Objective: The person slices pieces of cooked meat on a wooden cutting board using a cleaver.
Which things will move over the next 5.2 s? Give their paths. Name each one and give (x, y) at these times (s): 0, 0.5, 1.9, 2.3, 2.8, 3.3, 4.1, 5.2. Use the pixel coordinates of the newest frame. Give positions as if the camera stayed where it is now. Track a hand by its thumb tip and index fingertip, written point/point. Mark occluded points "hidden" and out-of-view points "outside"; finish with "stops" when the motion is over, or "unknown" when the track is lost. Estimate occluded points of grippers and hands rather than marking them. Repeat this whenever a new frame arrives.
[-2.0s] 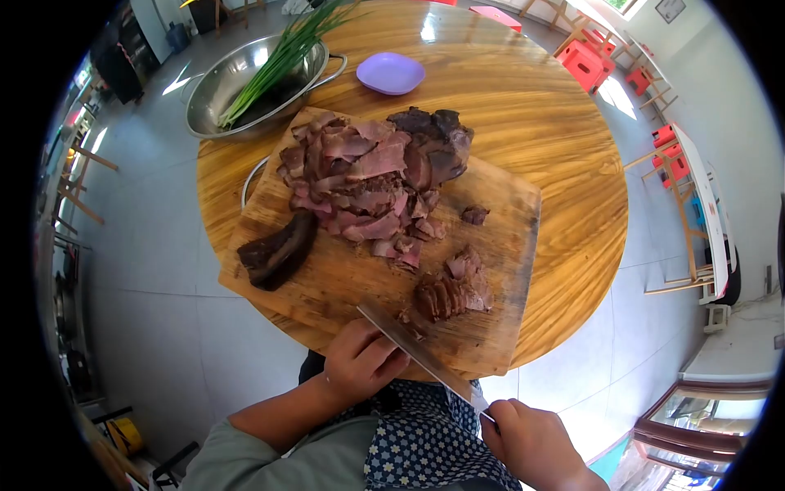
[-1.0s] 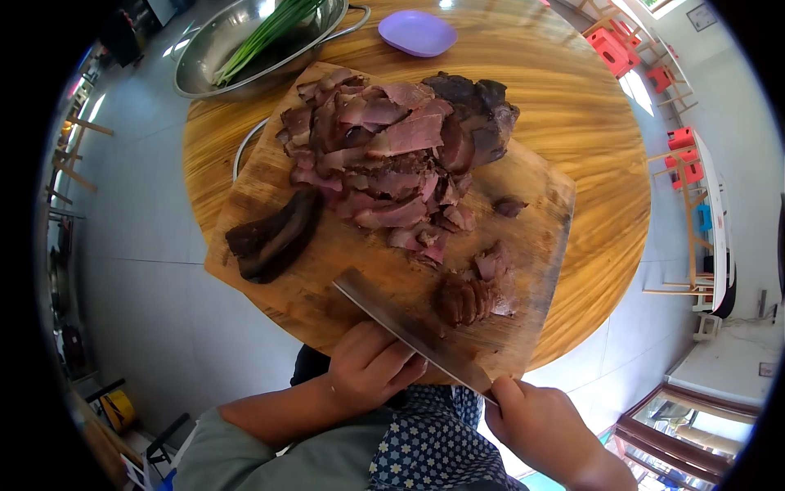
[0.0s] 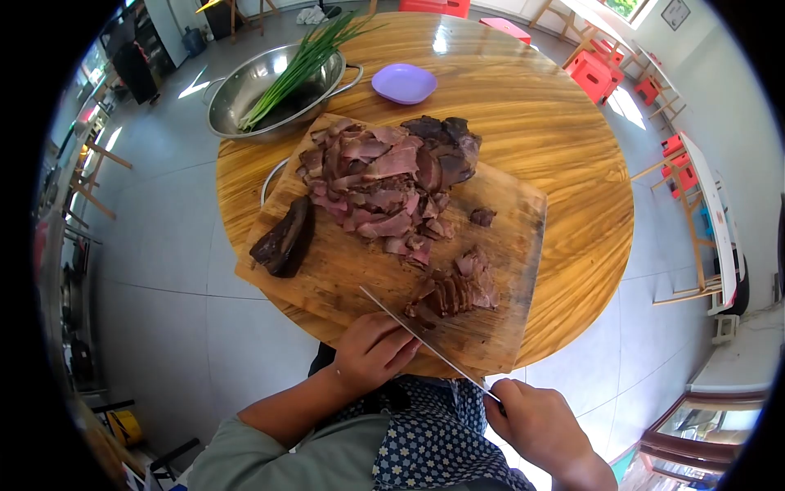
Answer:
steel cleaver: (435, 351) (445, 360) (433, 341) (431, 347) (426, 343) (411, 260) (430, 349) (560, 303)
left hand: (413, 343)/(414, 330) (411, 343)/(412, 330) (415, 340)/(413, 332) (412, 345)/(414, 332) (409, 343)/(410, 329) (414, 339)/(411, 332) (409, 344)/(410, 335) (407, 293)/(410, 282)
right hand: (485, 406)/(501, 405) (500, 414)/(509, 410) (484, 399)/(501, 395) (483, 404)/(500, 402) (488, 395)/(502, 392) (462, 328)/(475, 317) (486, 399)/(499, 393) (557, 356)/(551, 352)

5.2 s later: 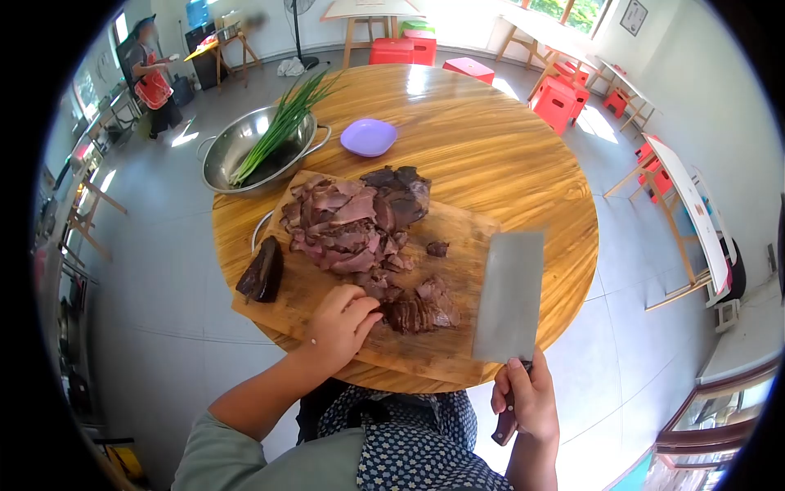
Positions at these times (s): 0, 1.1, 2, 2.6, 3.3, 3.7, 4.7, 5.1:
steel cleaver: (509, 313) (446, 331) (449, 270) (493, 304) (505, 305) (510, 307) (519, 324) (517, 325)
small dark chunk of meat: (437, 249) (437, 249) (437, 249) (437, 249) (437, 249) (437, 249) (437, 351) (428, 337)
small batch of brown meat slices: (421, 308) (421, 288) (316, 200) (306, 206) hidden hidden hidden hidden
left hand: (371, 315)/(373, 306) (442, 305)/(403, 261) (322, 182)/(322, 177) (311, 187)/(328, 181) (324, 173)/(336, 167) (332, 168)/(327, 138) (428, 360)/(438, 357) (423, 352)/(419, 327)
right hand: (512, 360)/(508, 358) (445, 373)/(446, 370) (471, 319)/(464, 310) (506, 362)/(502, 354) (514, 355)/(507, 348) (515, 356)/(511, 352) (521, 385)/(520, 376) (518, 384)/(517, 371)

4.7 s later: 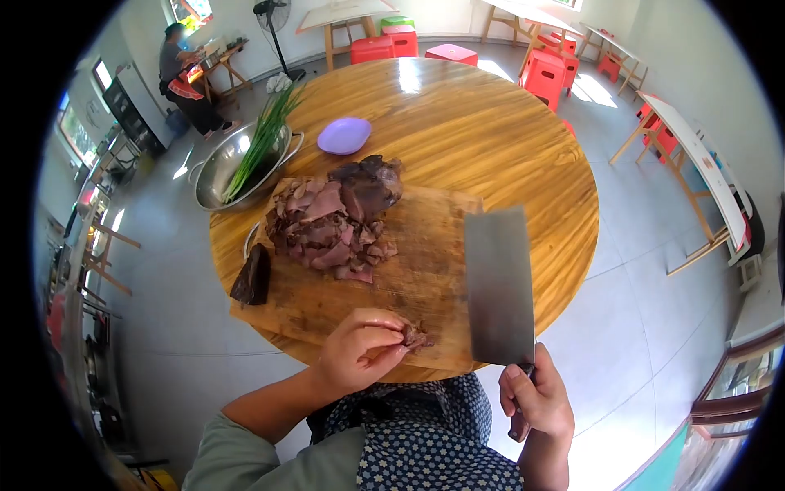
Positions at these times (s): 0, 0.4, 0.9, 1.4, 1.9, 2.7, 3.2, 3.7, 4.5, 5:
steel cleaver: (502, 301) (500, 302) (466, 327) (437, 337) (449, 336) (438, 349) (427, 354) (400, 306) (495, 285) (521, 292)
small dark chunk of meat: (413, 336) (405, 322) (407, 331) (407, 330) (410, 327) (412, 327) hidden hidden (407, 335) (407, 335)
thin pinkish meat morsel: hidden hidden hidden hidden hidden hidden (415, 323) (422, 321) (432, 319) (444, 313)
left hand: (403, 347)/(405, 342) (397, 338)/(389, 312) (406, 352)/(403, 336) (405, 345)/(410, 336) (404, 342)/(413, 330) (408, 339)/(415, 328) (404, 342)/(412, 329) (407, 340)/(412, 328) (423, 316)/(425, 303) (438, 320)/(430, 316)
right hand: (509, 368)/(509, 359) (507, 367)/(507, 353) (489, 398)/(502, 392) (462, 411)/(481, 402) (469, 409)/(487, 402) (461, 417)/(480, 409) (460, 421)/(473, 415) (436, 357)/(450, 351) (505, 346)/(500, 342) (521, 353)/(517, 347)

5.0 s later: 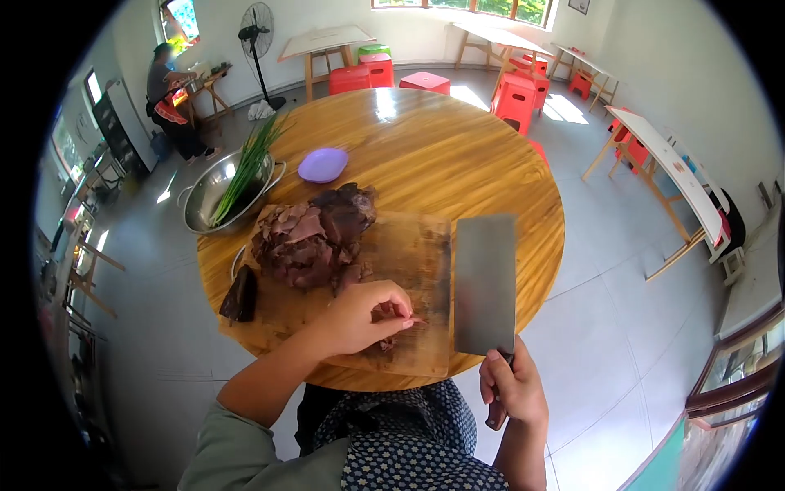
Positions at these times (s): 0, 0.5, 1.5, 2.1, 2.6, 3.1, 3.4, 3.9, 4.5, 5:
steel cleaver: (486, 298) (473, 302) (494, 308) (445, 297) (428, 298) (441, 299) (445, 297) (458, 306) stops
large dark oblong piece of meat: (239, 296) (239, 296) (239, 296) (243, 294) (253, 297) (245, 288) (261, 280) (298, 285) (331, 321) (359, 336)
small dark chunk of meat: (385, 345) (385, 345) (434, 234) stops
left hand: (410, 327)/(403, 323) outside (439, 245)/(434, 222) (247, 306)/(218, 284) (244, 306)/(228, 292) (243, 299)/(233, 284) (213, 293)/(249, 266) (244, 294)/(296, 270) (335, 335)/(308, 272) (336, 345)/(363, 327)
right hand: (490, 354)/(486, 349) (482, 358)/(475, 346) (500, 365)/(497, 368) (456, 347)/(452, 344) (441, 346)/(440, 348) (452, 350)/(450, 352) (457, 348)/(452, 348) (465, 354)/(464, 362) (460, 358)/(460, 349) (460, 357)/(459, 350)

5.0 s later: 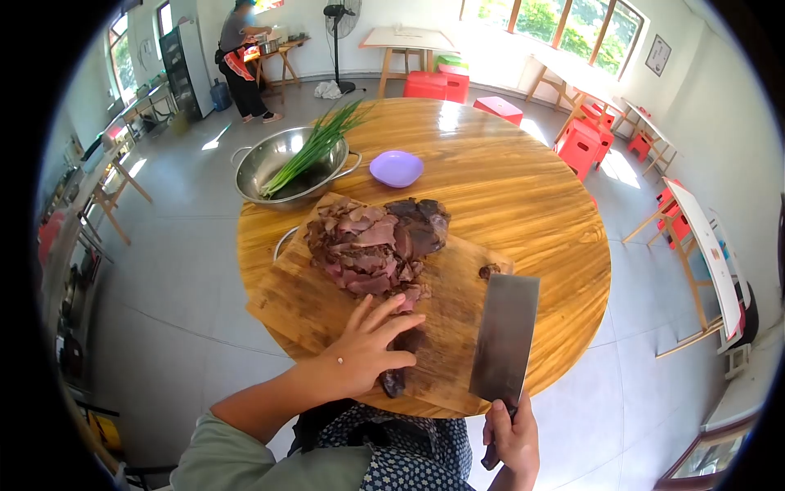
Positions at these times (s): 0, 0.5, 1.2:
steel cleaver: (504, 350) (498, 351) (452, 367)
left hand: (380, 363)/(416, 353) (400, 369)/(403, 326) (415, 360)/(416, 331)
right hand: (499, 402)/(497, 394) (493, 408)/(497, 409) (472, 429)/(478, 407)

